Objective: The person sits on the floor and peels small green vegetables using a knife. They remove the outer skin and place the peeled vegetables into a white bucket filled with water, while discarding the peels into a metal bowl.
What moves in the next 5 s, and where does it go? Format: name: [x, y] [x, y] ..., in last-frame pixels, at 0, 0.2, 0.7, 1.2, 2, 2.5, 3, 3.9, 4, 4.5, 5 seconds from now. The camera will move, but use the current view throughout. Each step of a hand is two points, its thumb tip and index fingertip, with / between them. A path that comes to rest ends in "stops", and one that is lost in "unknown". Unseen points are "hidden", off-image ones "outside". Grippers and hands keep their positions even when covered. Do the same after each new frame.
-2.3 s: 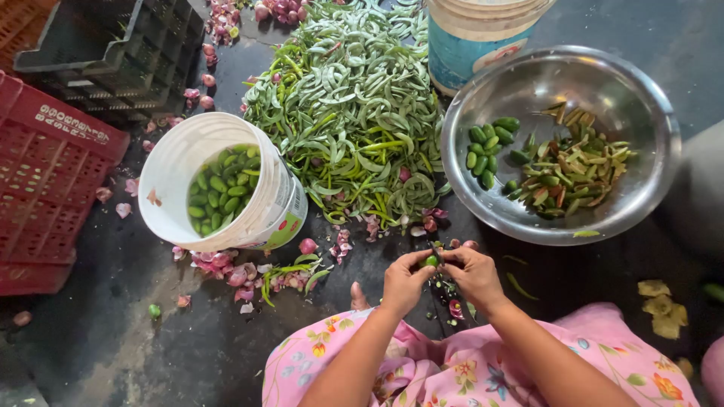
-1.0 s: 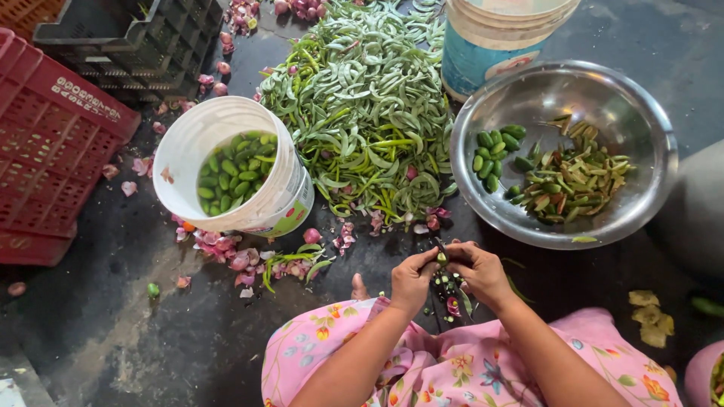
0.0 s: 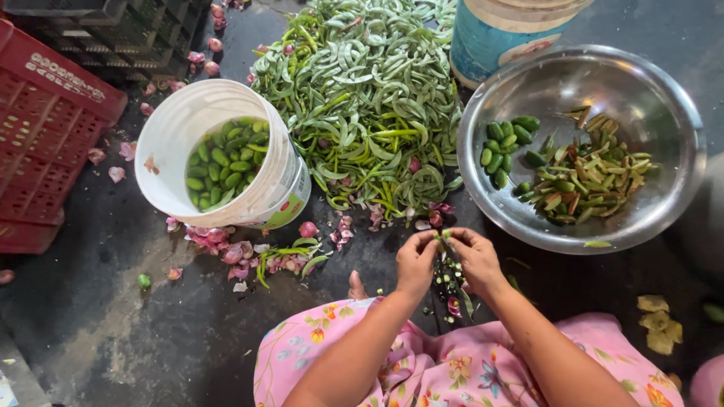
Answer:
small green ivy gourd with orange flesh: [442, 236] [436, 243] [442, 255] [442, 254] [437, 247] [437, 249] [439, 246] [439, 246] [438, 245] [439, 253] [433, 262]
left hand: [435, 243]/[435, 237] [422, 236]/[425, 233] [438, 257]/[440, 251] [440, 257]/[436, 253] [433, 254]/[432, 244] [432, 252]/[432, 247] [434, 252]/[434, 243] [434, 250]/[433, 244] [433, 250]/[432, 244] [433, 249]/[433, 248] [427, 270]/[428, 252]
right hand: [450, 241]/[445, 236] [449, 243]/[442, 237] [447, 260]/[446, 255] [449, 260]/[444, 255] [452, 254]/[446, 246] [442, 252]/[438, 248] [444, 251]/[440, 245] [444, 250]/[439, 242] [444, 251]/[439, 243] [439, 257]/[435, 254] [436, 268]/[436, 263]

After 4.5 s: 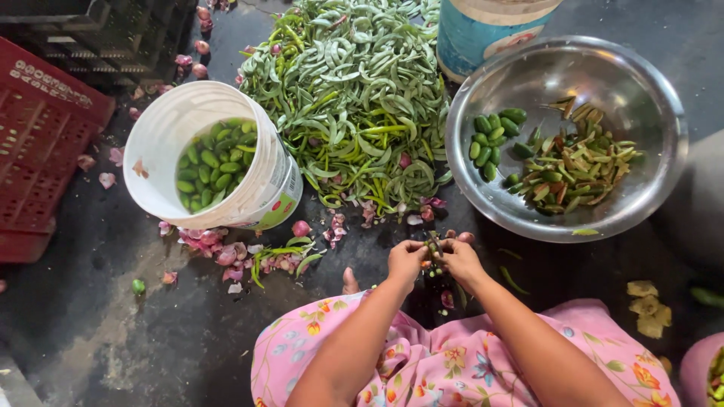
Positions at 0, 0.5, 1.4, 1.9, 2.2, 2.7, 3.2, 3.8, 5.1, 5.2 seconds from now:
left hand: [426, 245]/[427, 244] [421, 266]/[422, 248] [428, 248]/[428, 239] [429, 246]/[429, 240] [429, 249]/[430, 243] [423, 247]/[428, 242] [428, 250]/[429, 244] [427, 247]/[426, 245] [422, 236]/[418, 230] [424, 236]/[420, 230]
right hand: [433, 253]/[429, 250] [430, 264]/[430, 258] [443, 249]/[441, 244] [436, 252]/[434, 248] [439, 254]/[437, 246] [443, 248]/[438, 243] [444, 252]/[437, 243] [441, 250]/[438, 244] [483, 146]/[507, 135] [482, 146]/[509, 132]

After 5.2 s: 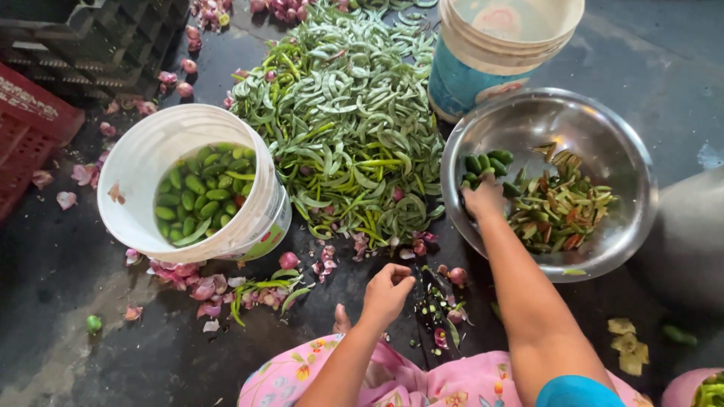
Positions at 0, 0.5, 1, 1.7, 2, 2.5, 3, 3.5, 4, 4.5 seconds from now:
small green ivy gourd: hidden [484, 200] [434, 315] [427, 297] [422, 291] [424, 285] [399, 267] [415, 284] [413, 284] [426, 286]
left hand: [411, 280]/[406, 272] [413, 277]/[415, 275] [429, 294]/[454, 306] [420, 290]/[428, 292] [424, 298]/[422, 284] [424, 292]/[421, 280] [405, 272]/[403, 266] [417, 287]/[414, 273] [416, 288]/[412, 276] [420, 291]/[420, 282]
right hand: [462, 188]/[486, 176] [475, 209]/[482, 193] [435, 308]/[438, 290] [438, 304]/[437, 291] [434, 295]/[431, 286] [432, 291]/[431, 288] [426, 301]/[435, 288] [430, 289]/[427, 282] [429, 287]/[429, 282] [428, 297]/[426, 288]

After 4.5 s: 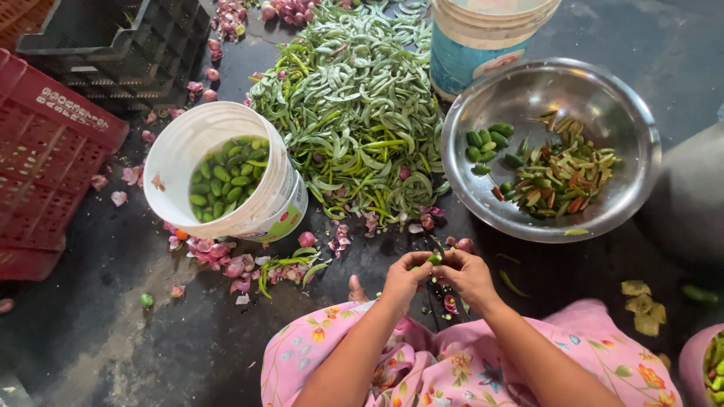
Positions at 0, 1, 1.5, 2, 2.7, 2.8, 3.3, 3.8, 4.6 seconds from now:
small green ivy gourd: [434, 259] [429, 257] [425, 250] [430, 242] [430, 257] [431, 253] [441, 250] [434, 249] [431, 253]
left hand: [429, 264]/[429, 256] [424, 262]/[424, 252] [424, 255]/[424, 252] [426, 250]/[425, 240] [421, 253]/[419, 252] [425, 255]/[424, 252] [436, 255]/[436, 248] [425, 254]/[426, 247] [424, 258]/[425, 255]
right hand: [436, 268]/[434, 262] [437, 262]/[432, 253] [435, 252]/[428, 249] [437, 247]/[431, 240] [432, 255]/[427, 250] [435, 257]/[432, 247] [443, 257]/[445, 247] [439, 255]/[439, 249] [436, 257]/[435, 248]

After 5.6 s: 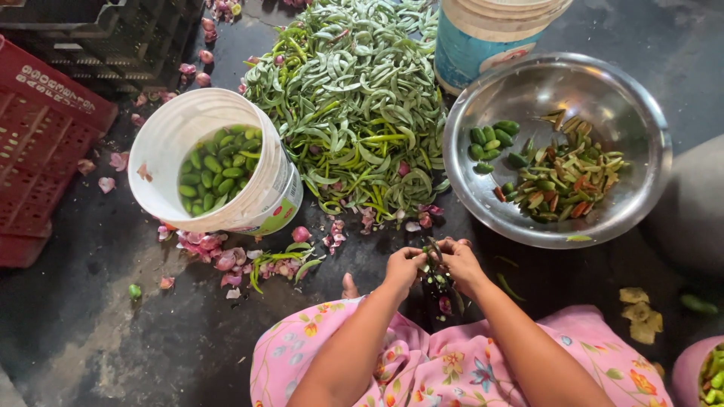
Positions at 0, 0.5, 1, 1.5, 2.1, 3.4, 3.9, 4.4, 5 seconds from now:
small green ivy gourd: [431, 251] [434, 259] [436, 253] [434, 254] [429, 247] [428, 248] [440, 265] hidden hidden
left hand: [424, 254]/[424, 254] [423, 262]/[424, 250] [431, 257]/[431, 248] [431, 258]/[432, 251] [421, 255]/[421, 248] [423, 250]/[423, 248] [427, 268]/[432, 260] [436, 276]/[425, 251] [430, 267]/[430, 248]
right hand: [430, 254]/[427, 252] [435, 266]/[438, 258] [439, 257]/[439, 253] [437, 262]/[436, 253] [439, 255]/[435, 249] [434, 248]/[430, 245] [435, 266]/[435, 260] [488, 245]/[488, 235] [439, 263]/[439, 257]

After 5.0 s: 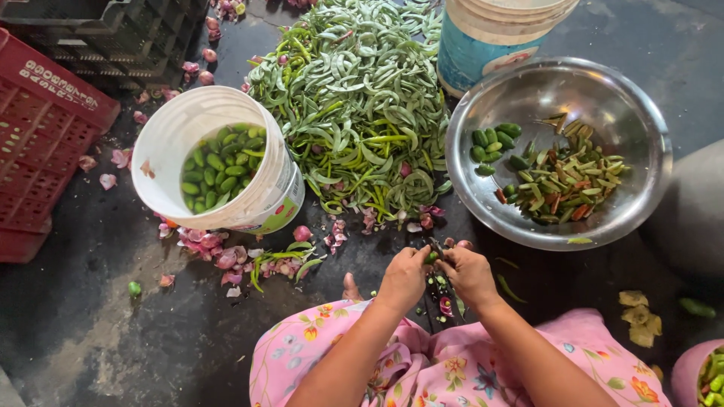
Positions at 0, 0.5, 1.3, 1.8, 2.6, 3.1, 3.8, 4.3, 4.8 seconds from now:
plump green ivy gourd: [431, 257] [431, 245] [430, 253] [427, 249] [438, 256] [436, 252] [426, 240] [428, 251] [440, 255]
left hand: [429, 265]/[430, 246] [427, 254]/[425, 238] [429, 260]/[429, 243] [425, 256]/[422, 240] [431, 265]/[433, 250] [429, 260]/[431, 245] [424, 247]/[423, 240] [419, 248]/[426, 246] [436, 262]/[436, 252]
right hand: [439, 261]/[438, 256] [436, 252]/[441, 251] [439, 262]/[440, 253] [438, 255]/[436, 251] [443, 264]/[441, 251] [442, 262]/[438, 248] [434, 243]/[428, 238] [436, 252]/[430, 247] [447, 265]/[446, 255]

